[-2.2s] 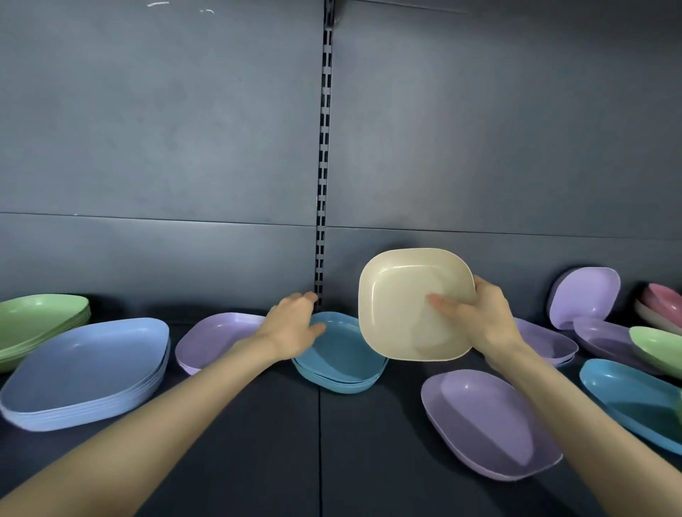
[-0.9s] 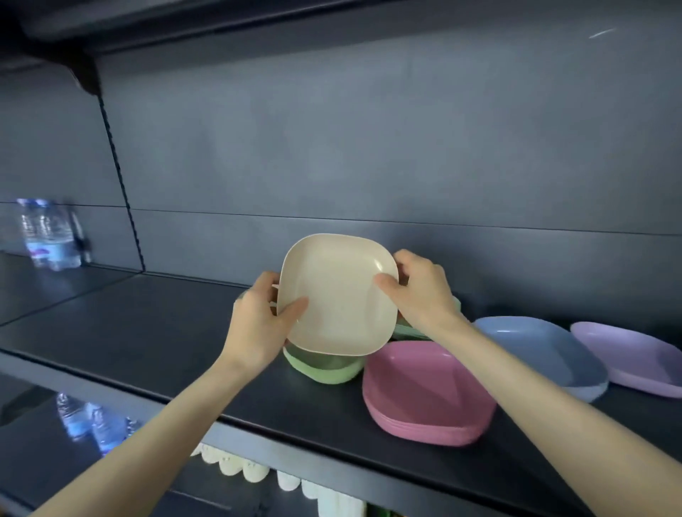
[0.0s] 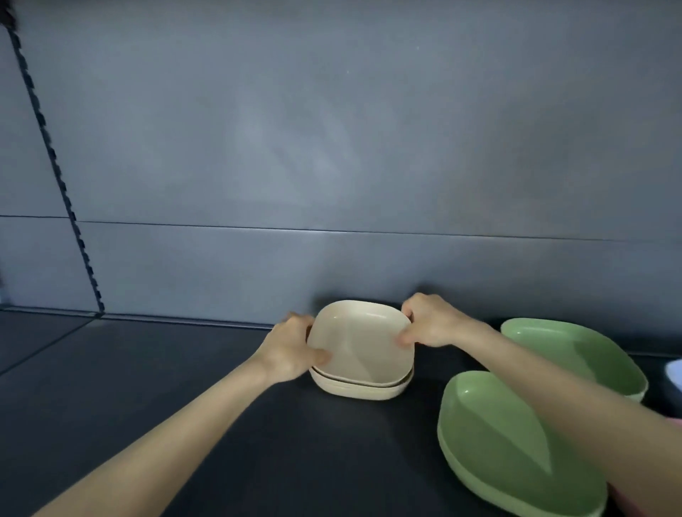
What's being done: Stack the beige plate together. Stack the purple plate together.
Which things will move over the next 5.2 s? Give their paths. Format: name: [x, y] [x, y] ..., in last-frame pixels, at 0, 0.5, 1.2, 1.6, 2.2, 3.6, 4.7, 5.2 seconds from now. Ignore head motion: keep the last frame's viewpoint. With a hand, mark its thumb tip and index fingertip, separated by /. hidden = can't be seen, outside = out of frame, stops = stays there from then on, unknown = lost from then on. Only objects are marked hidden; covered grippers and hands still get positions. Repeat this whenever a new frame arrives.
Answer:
left hand: [329, 356]/[323, 344] [350, 315]/[345, 288] outside unknown
right hand: [398, 344]/[411, 335] [412, 312]/[424, 294] outside unknown

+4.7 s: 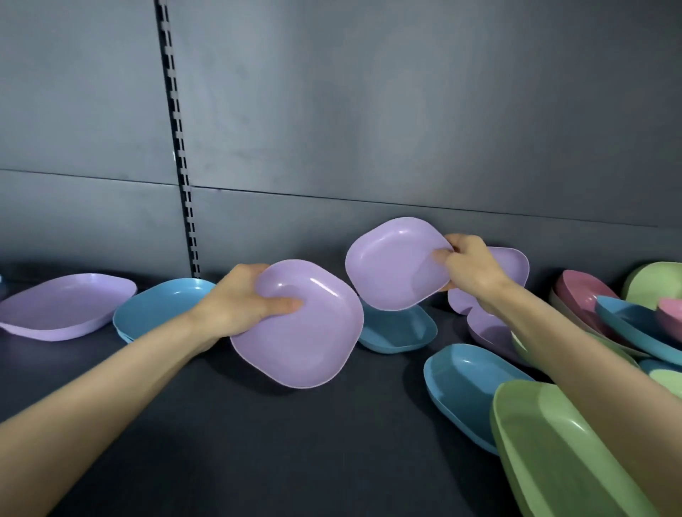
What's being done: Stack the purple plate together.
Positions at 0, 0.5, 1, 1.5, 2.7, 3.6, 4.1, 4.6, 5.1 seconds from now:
purple square plate: [298, 323] [126, 302] outside outside outside [77, 306] [86, 306] stops
purple square plate: [399, 263] [287, 230] outside [18, 239] [68, 302] hidden hidden hidden hidden
left hand: [302, 301]/[303, 284] [95, 262]/[69, 254] outside outside outside [59, 294]/[74, 280] [57, 287]/[75, 272] [24, 204]/[54, 162] [191, 281]/[221, 208]
right hand: [439, 254]/[427, 256] [337, 221]/[333, 217] [42, 246]/[37, 243] [58, 243]/[64, 238] [70, 288]/[119, 279] [104, 298]/[127, 287] [109, 290]/[135, 273] [145, 229]/[171, 202] [340, 292]/[369, 248]

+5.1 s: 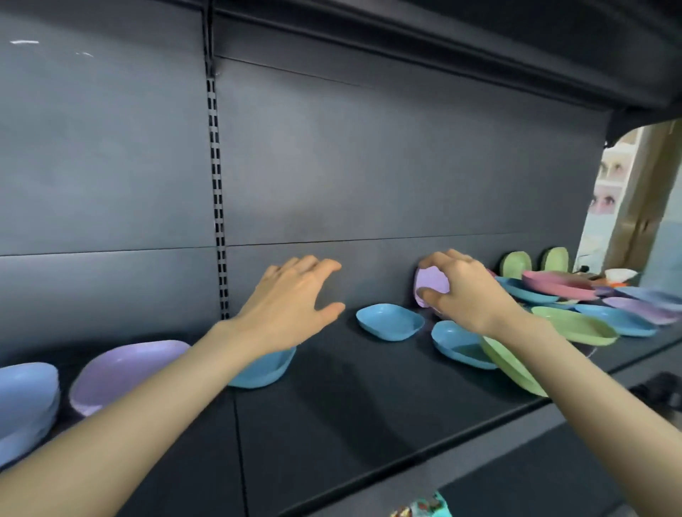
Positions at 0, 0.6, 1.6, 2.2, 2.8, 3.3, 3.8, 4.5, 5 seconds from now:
purple square plate: [430, 286] [430, 286] [430, 286] [431, 285] [425, 250] [397, 266] [301, 318] [325, 299] [319, 305]
small light blue plate: [390, 321] [390, 321] [390, 321] [394, 325] [395, 276] [368, 287] [196, 367] [240, 331] [250, 346]
left hand: [349, 295]/[344, 252] [432, 295]/[413, 257] [423, 311]/[375, 295] [398, 321]/[367, 304] [388, 274]/[379, 270] [347, 288]/[342, 277] [159, 365]/[141, 363] [216, 324]/[201, 298] [233, 342]/[216, 319]
right hand: [418, 286]/[419, 262] [458, 288]/[455, 256] [433, 278]/[429, 253] [431, 272]/[435, 263] [437, 235]/[452, 236] [413, 247]/[416, 243] [323, 292]/[332, 292] [337, 283]/[342, 279] [330, 289]/[332, 283]

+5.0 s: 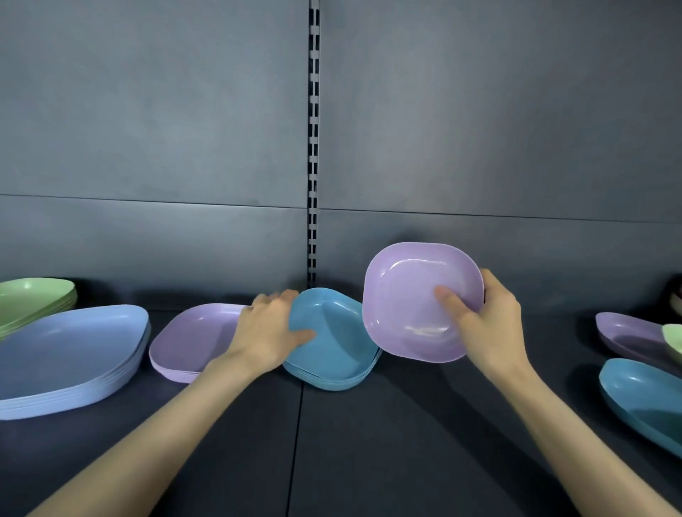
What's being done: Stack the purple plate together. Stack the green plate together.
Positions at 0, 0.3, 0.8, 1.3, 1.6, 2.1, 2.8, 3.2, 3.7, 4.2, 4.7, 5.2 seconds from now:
purple square plate: [423, 302] [413, 309] [277, 295] [215, 326] [234, 334] stops
large green square plate: outside outside outside outside outside outside outside outside outside outside [676, 430] [586, 356]
small green square plate: [673, 339] [673, 339] [673, 339] [673, 339] [673, 339] [673, 339] [673, 339] [673, 339] [673, 339] [673, 339] [673, 339] outside
left hand: [313, 326]/[299, 295] [313, 302]/[308, 292] [247, 297]/[232, 281] [175, 321]/[177, 280] [184, 330]/[192, 309] [251, 280]/[260, 223] outside outside outside outside outside [600, 333]/[594, 336]
right hand: [443, 286]/[447, 277] [430, 291]/[436, 281] [317, 277]/[322, 265] [256, 307]/[256, 297] [255, 316]/[259, 307] [330, 274]/[345, 232] outside outside outside outside outside outside/[672, 309]

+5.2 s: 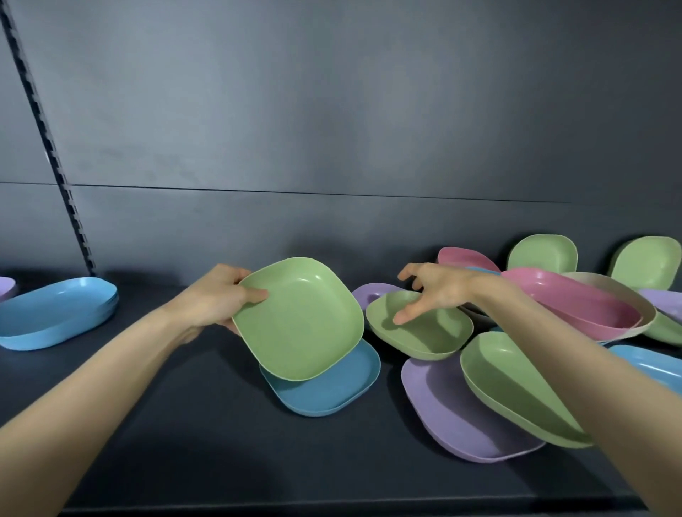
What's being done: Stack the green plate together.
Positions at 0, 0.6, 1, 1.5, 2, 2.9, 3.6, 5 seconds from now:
large green square plate: [298, 318] [291, 312] [260, 261] [57, 311] outside outside outside outside
small green square plate: [419, 325] [413, 321] [396, 243] [248, 263] outside outside outside outside
left hand: [266, 293]/[273, 296] [258, 287]/[267, 287] [221, 260]/[228, 256] outside outside outside outside outside
right hand: [393, 319]/[399, 275] [392, 303]/[390, 282] [409, 205]/[420, 212] [273, 213]/[279, 224] outside outside outside outside

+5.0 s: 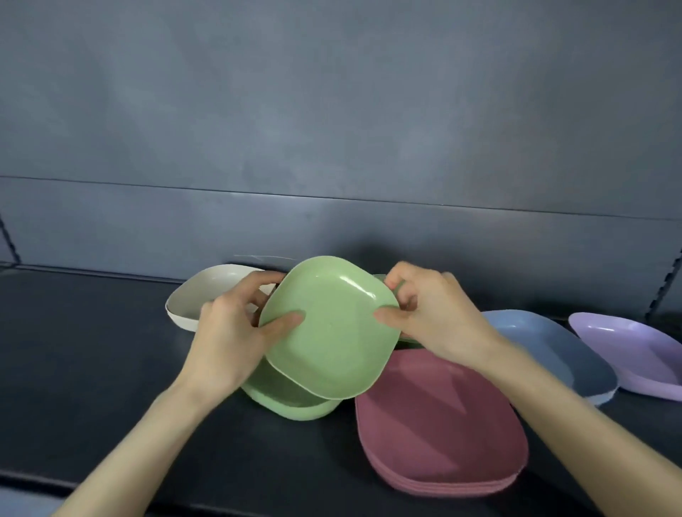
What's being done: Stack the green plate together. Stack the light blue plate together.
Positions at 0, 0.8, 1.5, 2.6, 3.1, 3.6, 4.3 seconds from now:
small green square plate: [329, 327] [307, 355] stops
left hand: [306, 312]/[298, 277] [269, 328]/[272, 311] outside outside outside outside outside
right hand: [378, 308]/[386, 300] [341, 326]/[351, 307] outside outside outside outside outside

